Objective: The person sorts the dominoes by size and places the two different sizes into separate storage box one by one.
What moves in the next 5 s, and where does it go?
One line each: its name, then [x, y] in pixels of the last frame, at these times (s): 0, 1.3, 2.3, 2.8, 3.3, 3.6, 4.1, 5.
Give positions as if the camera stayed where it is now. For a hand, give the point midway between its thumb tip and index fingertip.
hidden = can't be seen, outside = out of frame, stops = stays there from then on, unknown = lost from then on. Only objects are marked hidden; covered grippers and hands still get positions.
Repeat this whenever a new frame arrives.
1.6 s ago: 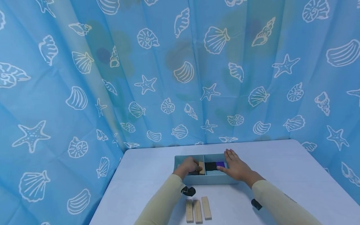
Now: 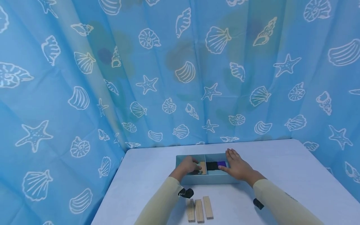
wooden block: [191, 210] [191, 210] [191, 210] [191, 210] [190, 209] [188, 207] [191, 206] [189, 189]
left hand: [202, 163] [196, 170] [190, 191] [190, 199] [192, 204] [190, 201] [193, 200] [192, 186]

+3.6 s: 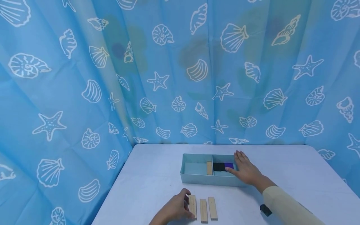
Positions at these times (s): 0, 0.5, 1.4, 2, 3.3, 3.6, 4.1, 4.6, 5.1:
wooden block: [192, 207] [196, 206] [195, 189] [197, 178] [199, 161] [201, 162] [203, 167] stops
left hand: [196, 201] [198, 201] [198, 186] [199, 175] [201, 160] [203, 161] [204, 164] [205, 167] [206, 167]

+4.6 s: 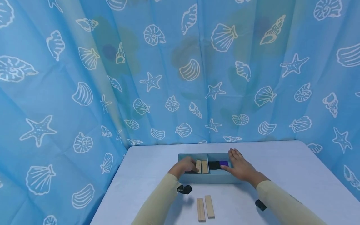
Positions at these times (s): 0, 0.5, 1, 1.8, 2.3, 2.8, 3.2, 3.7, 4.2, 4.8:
wooden block: [201, 210] [201, 210] [201, 210] [201, 210] [201, 210] [201, 210] [201, 210] [200, 210] [199, 209] [194, 195]
left hand: [200, 166] [201, 165] [202, 166] [202, 167] [200, 162] [196, 169] [200, 193] [205, 202] [204, 202] [198, 186]

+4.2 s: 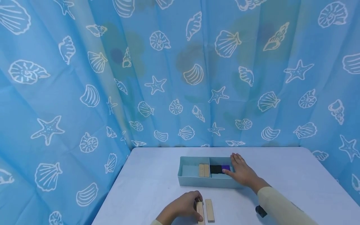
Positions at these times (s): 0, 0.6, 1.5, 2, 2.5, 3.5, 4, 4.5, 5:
wooden block: [200, 212] [195, 198] [190, 165] [192, 163] [194, 163] [194, 169] stops
left hand: [205, 205] [199, 189] [193, 158] [194, 157] [196, 159] [195, 166] [196, 166] [197, 167] [198, 168]

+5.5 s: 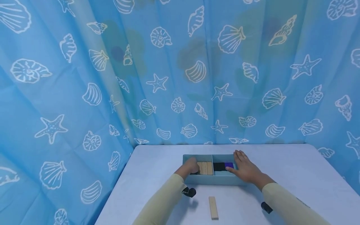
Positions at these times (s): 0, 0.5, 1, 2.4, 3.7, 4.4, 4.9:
wooden block: [213, 208] [213, 208] [213, 208] [213, 208] [214, 206] [215, 206] [209, 199]
left hand: [200, 166] [199, 162] [198, 161] [214, 191] [217, 199] [218, 198] [212, 192]

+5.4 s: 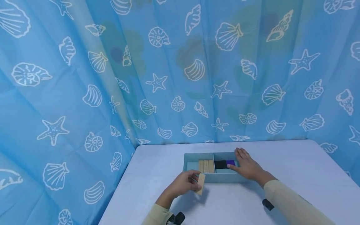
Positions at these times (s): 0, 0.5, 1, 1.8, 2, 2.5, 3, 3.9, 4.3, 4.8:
wooden block: [200, 184] [195, 173] [193, 168] [192, 163] [195, 163] [199, 164] [197, 165] stops
left hand: [203, 177] [197, 167] [195, 162] [195, 159] [196, 160] [199, 160] stops

